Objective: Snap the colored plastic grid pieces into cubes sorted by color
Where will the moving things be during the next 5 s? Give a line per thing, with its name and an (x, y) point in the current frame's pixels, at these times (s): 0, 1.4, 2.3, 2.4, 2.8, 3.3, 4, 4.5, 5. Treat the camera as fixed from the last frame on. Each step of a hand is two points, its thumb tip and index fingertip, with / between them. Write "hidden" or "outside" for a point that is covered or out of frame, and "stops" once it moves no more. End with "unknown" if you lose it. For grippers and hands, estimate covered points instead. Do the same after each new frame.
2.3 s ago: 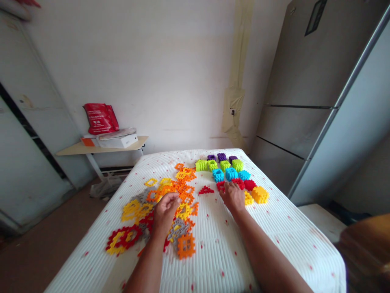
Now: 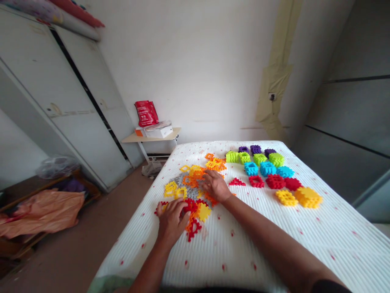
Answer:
red triangle grid piece: hidden (210, 191) (226, 195) (227, 195) (229, 193) (233, 187) (237, 181) stops
left hand: (187, 212)/(188, 207) (212, 190)/(205, 180) (216, 197)/(217, 195) (217, 199)/(219, 198) (219, 197)/(223, 197) unknown
right hand: (201, 185)/(200, 178) (234, 198)/(230, 199) (235, 196)/(233, 198) (237, 196)/(234, 197) (243, 199)/(239, 194) (254, 202)/(253, 206) stops

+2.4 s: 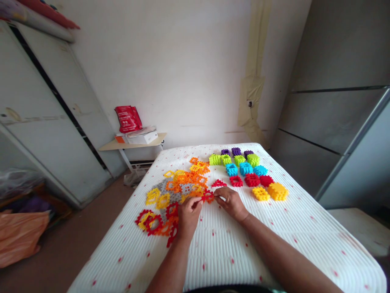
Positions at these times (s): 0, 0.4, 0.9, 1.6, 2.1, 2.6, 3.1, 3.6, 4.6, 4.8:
red triangle grid piece: (208, 196) (211, 194) (214, 189) (219, 182) stops
red square frame piece: hidden hidden hidden hidden hidden hidden (174, 210) (173, 209) (176, 213) (186, 203)
right hand: (217, 196)/(214, 198) (223, 199)/(220, 194) (233, 200)/(232, 205) stops

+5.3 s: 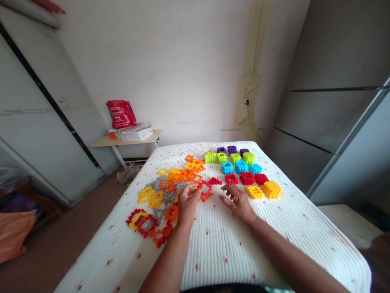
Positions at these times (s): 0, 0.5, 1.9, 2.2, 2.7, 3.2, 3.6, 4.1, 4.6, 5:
red square frame piece: (205, 188) (207, 192) (230, 178) stops
solid yellow square piece: (180, 215) (180, 215) (180, 215) (180, 215) (180, 215) (180, 215) (179, 205) (179, 194) (175, 201) (175, 201)
left hand: (200, 190)/(197, 186) (205, 193)/(201, 191) (205, 195)/(202, 189) (205, 195)/(202, 188) (180, 202)/(184, 200) (172, 240)/(168, 214) (168, 223)/(171, 213) (174, 228)/(173, 213) (167, 224)/(170, 209) (169, 224)/(172, 208)
right hand: (221, 196)/(221, 192) (212, 199)/(212, 194) (231, 181)/(233, 181) (231, 181)/(234, 180) (214, 197)/(216, 202) (192, 224)/(190, 211) (183, 215)/(184, 214) (186, 189)/(187, 191) (177, 219)/(180, 214) (180, 210)/(180, 211)

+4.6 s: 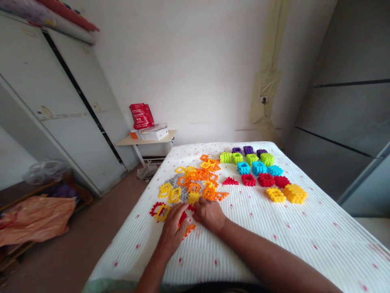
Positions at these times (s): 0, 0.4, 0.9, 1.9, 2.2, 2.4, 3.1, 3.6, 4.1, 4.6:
red square lattice piece: (191, 208) (199, 200) (210, 190) (205, 192) (205, 191) (207, 190) (249, 177) (247, 176) (248, 176) hidden
orange triangle grid piece: (190, 230) (190, 230) (201, 215) (206, 208) stops
left hand: (186, 217)/(188, 205) (187, 218)/(190, 204) (198, 203)/(195, 188) (200, 193)/(198, 193) (201, 193)/(198, 194) (201, 193)/(198, 192) (201, 195)/(200, 195) (201, 195)/(200, 195) (201, 196)/(200, 195) (181, 209)/(182, 207)
right hand: (194, 214)/(197, 210) (197, 206)/(197, 207) (215, 183)/(212, 183) (214, 189)/(214, 187) (208, 199)/(208, 189) (210, 197)/(209, 188) (249, 181)/(253, 181) (247, 180)/(252, 181) (247, 180)/(252, 181) (238, 179)/(240, 184)

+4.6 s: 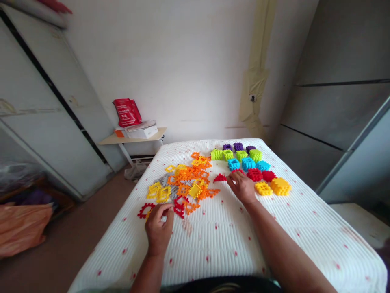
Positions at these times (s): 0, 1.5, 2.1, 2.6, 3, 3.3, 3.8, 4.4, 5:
red square piece with round hole: hidden (176, 187) (178, 178) (192, 184) (198, 187) (200, 188) (202, 186) (239, 172) (239, 172)
left hand: (171, 209)/(173, 207) (174, 191)/(173, 188) (178, 180)/(177, 181) (189, 187)/(186, 183) (194, 188)/(189, 187) (196, 189)/(191, 189) (199, 189)/(193, 188) (194, 189)/(189, 184) (194, 189)/(189, 184)
right hand: (229, 176)/(231, 181) (220, 185)/(221, 189) (218, 186)/(219, 190) (210, 192)/(208, 190) (205, 198)/(202, 192) (205, 196)/(203, 192) (204, 195)/(204, 190) (239, 175)/(241, 176) (238, 174)/(241, 177)

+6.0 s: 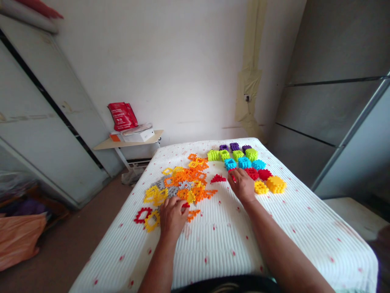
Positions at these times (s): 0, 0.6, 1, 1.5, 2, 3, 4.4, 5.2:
red triangle grid piece: (185, 206) (179, 197) (184, 193) (197, 192) (216, 181) (219, 177) stops
red square frame piece: (143, 215) (143, 215) (143, 215) (143, 215) (143, 215) (143, 215) (139, 212) (208, 191)
left hand: (185, 207)/(187, 203) (178, 200)/(180, 197) (175, 197)/(173, 197) (189, 196)/(188, 193) (205, 189)/(209, 190) (211, 180)/(213, 180) (136, 210)/(135, 212) (201, 194)/(204, 192)
right hand: (231, 174)/(229, 177) (226, 176)/(226, 180) (208, 190)/(207, 190) (205, 194)/(205, 194) (223, 187)/(221, 186) (229, 191)/(229, 193) (228, 191)/(229, 194) (220, 187)/(219, 186)

